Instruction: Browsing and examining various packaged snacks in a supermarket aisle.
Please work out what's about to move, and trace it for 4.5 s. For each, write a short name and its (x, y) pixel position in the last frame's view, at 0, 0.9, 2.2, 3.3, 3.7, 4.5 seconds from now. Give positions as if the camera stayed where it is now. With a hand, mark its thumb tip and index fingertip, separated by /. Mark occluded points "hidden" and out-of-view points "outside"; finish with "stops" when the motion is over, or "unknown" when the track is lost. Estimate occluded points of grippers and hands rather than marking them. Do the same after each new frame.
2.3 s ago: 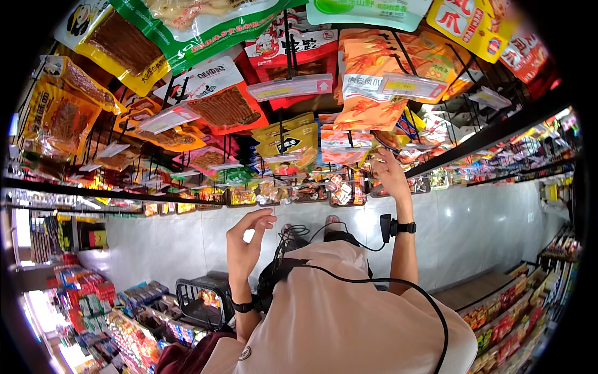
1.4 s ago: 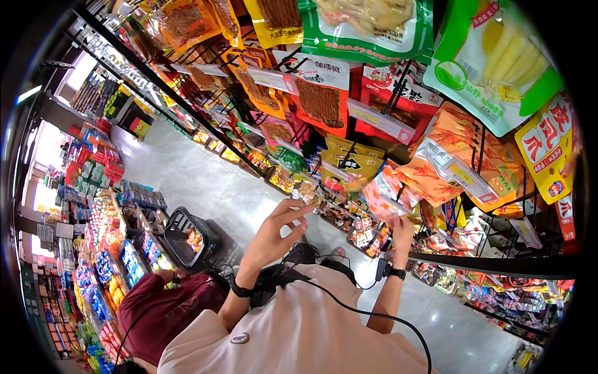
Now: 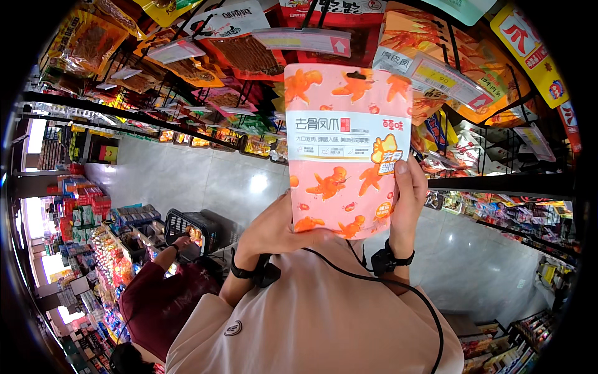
pink chicken feet snack pouch: (346, 151) (352, 155) (356, 153) (368, 154) (358, 159) (292, 140)
left hand: (330, 247)/(332, 186) (300, 209)/(304, 195) (284, 186)/(289, 164) (303, 188)/(308, 152) (318, 210)/(337, 159) (252, 190)/(284, 159)
right hand: (403, 158)/(387, 149) (386, 187)/(379, 173) (372, 185)/(366, 176) (380, 178)/(374, 174) (372, 167)/(366, 173) (324, 191)/(317, 168)

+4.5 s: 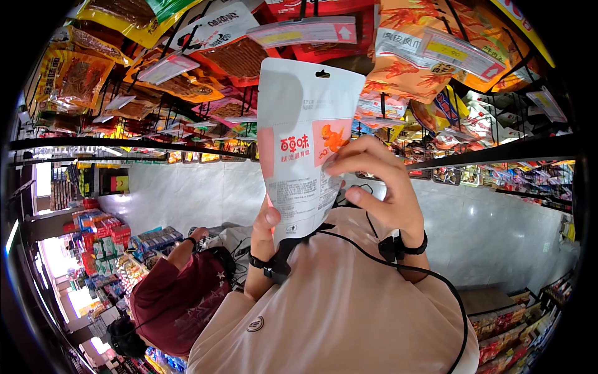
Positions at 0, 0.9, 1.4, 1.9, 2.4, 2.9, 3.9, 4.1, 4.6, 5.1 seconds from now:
pink chicken feet snack pouch: (304, 148) (319, 157) (323, 163) (327, 168) (329, 169) (325, 172) (370, 204) (377, 179) (402, 177) (377, 131)
left hand: (272, 206)/(297, 166) (238, 185)/(285, 162) (239, 191)/(279, 166) (245, 197)/(276, 173) (251, 196)/(277, 175) (255, 197)/(276, 177) (284, 163)/(325, 165) (280, 155)/(324, 151) (282, 162)/(308, 154) (273, 173)/(297, 163)
right hand: (347, 196)/(335, 172) (365, 173)/(377, 118) (400, 147)/(395, 124) (404, 151)/(403, 133) (408, 151)/(403, 139) (397, 156)/(391, 144) (411, 168)/(418, 164) (433, 168)/(438, 166) (410, 157)/(412, 156) (397, 120)/(389, 110)

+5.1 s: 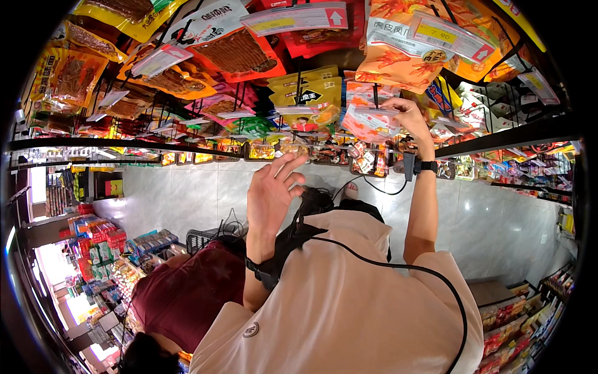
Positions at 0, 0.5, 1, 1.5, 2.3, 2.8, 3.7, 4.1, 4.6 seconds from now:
pink chicken feet snack pouch: (371, 122) (372, 110) (372, 108) (372, 98) (371, 101) stops
left hand: (267, 164)/(292, 154) (272, 161)/(297, 154) (269, 158)/(292, 151) (270, 159)/(287, 151) (296, 155)/(312, 150) (298, 161)/(314, 153) (292, 153)/(308, 144) (261, 159)/(273, 147) (203, 158)/(212, 143)
right hand: (391, 112)/(382, 102) (379, 101)/(378, 98) (384, 99)/(383, 93) (389, 86)/(395, 84) (388, 93)/(392, 86) (380, 91)/(383, 86) (405, 156)/(402, 151) (380, 139)/(379, 135) (345, 132)/(345, 128)

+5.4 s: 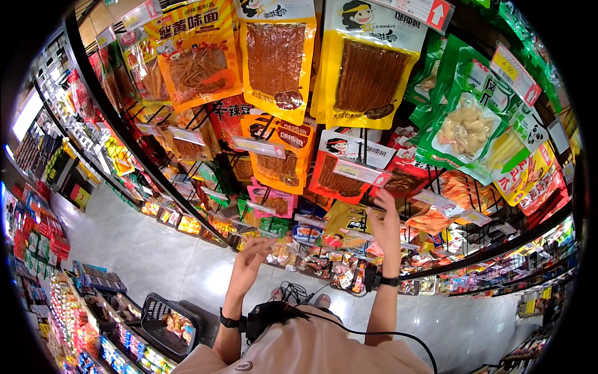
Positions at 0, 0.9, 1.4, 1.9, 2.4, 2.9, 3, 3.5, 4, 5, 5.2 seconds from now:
red and white spicy strip packet: (346, 170) (334, 231) (345, 253) (362, 262) (369, 262) (372, 260) (371, 260) (370, 257) (358, 248) (341, 225) (335, 207)
left hand: (266, 251)/(276, 240) (296, 264)/(298, 249) (312, 280)/(313, 274) (322, 293)/(320, 287) (327, 293)/(325, 288) (330, 289)/(327, 285) (331, 290)/(328, 285) (334, 293)/(330, 284) (329, 274)/(328, 254) (308, 242)/(308, 226) (307, 232)/(305, 217)
right hand: (368, 208)/(380, 190) (358, 254)/(356, 243) (370, 266)/(368, 268) (381, 275)/(381, 254) (387, 280)/(387, 255) (392, 278)/(387, 252) (392, 276)/(388, 251) (391, 270)/(391, 247) (376, 257)/(374, 250) (379, 255)/(372, 251) unknown

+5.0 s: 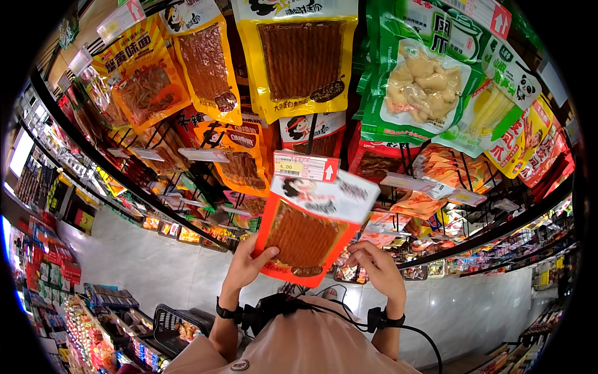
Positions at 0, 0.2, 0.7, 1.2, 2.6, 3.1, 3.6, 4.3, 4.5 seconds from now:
red and white spicy strip packet: (311, 223) (303, 204) (302, 205) (310, 184) (319, 160) (319, 160) hidden hidden hidden
left hand: (276, 245)/(275, 228) (274, 234)/(271, 218) (277, 230)/(274, 214) (288, 200)/(286, 187) (401, 272)/(402, 268) (479, 301)/(478, 300) (513, 299)/(511, 299) (538, 281)/(537, 281) (553, 258)/(553, 255)

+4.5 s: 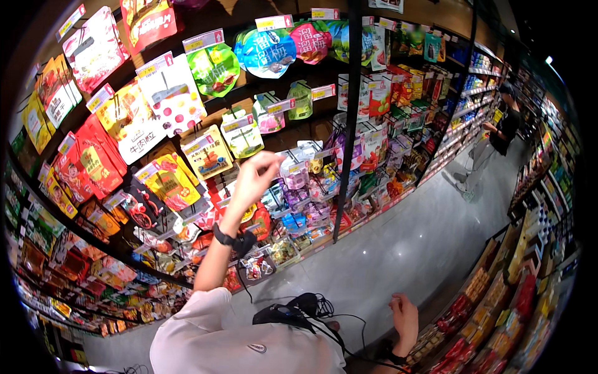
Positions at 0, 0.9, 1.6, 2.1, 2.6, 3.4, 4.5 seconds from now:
blue plum-shaped snack pouch: (268, 51) (274, 60) (307, 63) (348, 121) (355, 106) (348, 109) (348, 117)
left hand: (279, 164)/(283, 157) (264, 76)/(259, 76) (281, 90)/(281, 92) (338, 144)/(337, 145) (337, 145)/(337, 146) (334, 145)/(334, 145) (343, 158)/(337, 153)
right hand: (396, 299)/(395, 295) (382, 220)/(380, 220) (373, 182)/(369, 180) (367, 151)/(363, 152) (371, 111)/(366, 121) (365, 109)/(365, 122) (366, 113)/(355, 115)

